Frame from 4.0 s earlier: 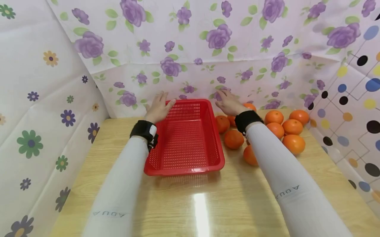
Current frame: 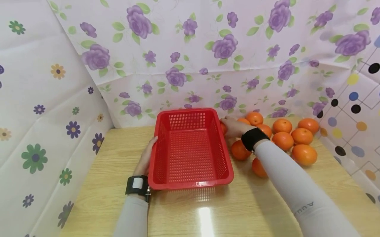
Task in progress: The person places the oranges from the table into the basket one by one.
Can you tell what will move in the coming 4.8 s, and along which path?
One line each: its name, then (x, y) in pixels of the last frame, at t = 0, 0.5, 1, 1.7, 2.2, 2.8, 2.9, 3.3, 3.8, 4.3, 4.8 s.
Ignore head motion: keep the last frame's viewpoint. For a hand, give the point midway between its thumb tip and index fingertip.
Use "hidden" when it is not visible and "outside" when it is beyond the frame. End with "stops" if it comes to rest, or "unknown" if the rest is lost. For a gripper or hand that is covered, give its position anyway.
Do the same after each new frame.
small orange: hidden (227, 115) (204, 111) (180, 122) (177, 127) (178, 131) (177, 132) (174, 132) stops

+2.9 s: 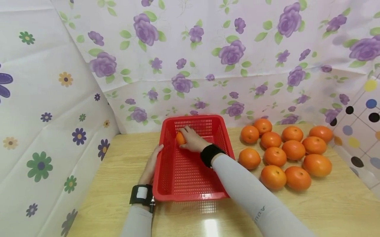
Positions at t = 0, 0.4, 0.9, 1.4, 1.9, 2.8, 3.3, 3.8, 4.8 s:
right hand: (177, 137) (175, 138) (175, 136) (173, 135) (175, 129) (177, 118) (185, 116) (200, 116) (237, 122)

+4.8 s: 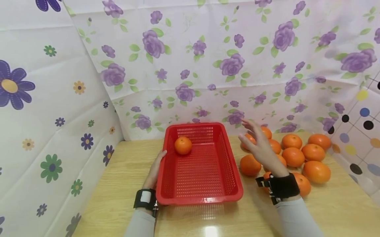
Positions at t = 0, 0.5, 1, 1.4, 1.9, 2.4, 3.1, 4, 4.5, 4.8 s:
medium orange: (250, 165) (250, 165) (250, 165) (250, 165) (250, 165) (249, 165) (249, 164) (246, 154) (245, 150) (245, 147)
right hand: (237, 128) (244, 131) (240, 142) (237, 152) (236, 157) (237, 159) (239, 161) (235, 149) (236, 146) (235, 144)

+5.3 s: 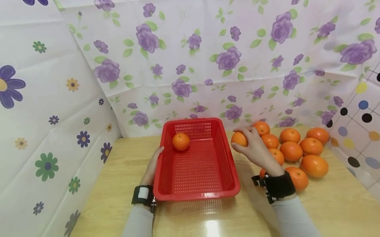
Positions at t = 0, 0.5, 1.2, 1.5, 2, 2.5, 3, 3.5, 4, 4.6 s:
medium orange: (240, 140) (229, 134) (207, 124) (198, 123) (196, 125) (198, 131) (198, 135) (197, 138) stops
right hand: (230, 137) (220, 131) (198, 123) (190, 122) (188, 122) (192, 129) (190, 133) (190, 138) (190, 137) (190, 132)

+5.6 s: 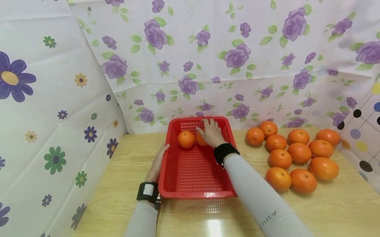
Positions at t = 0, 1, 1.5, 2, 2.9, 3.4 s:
right hand: (197, 124) (194, 113) (198, 107) (208, 102) (237, 109) (251, 117)

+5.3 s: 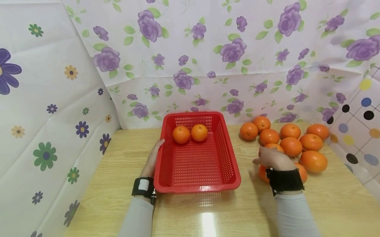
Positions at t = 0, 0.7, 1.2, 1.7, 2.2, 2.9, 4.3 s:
medium orange: (270, 173) (264, 171) (261, 169) (252, 156) (251, 150) (252, 146) (248, 135)

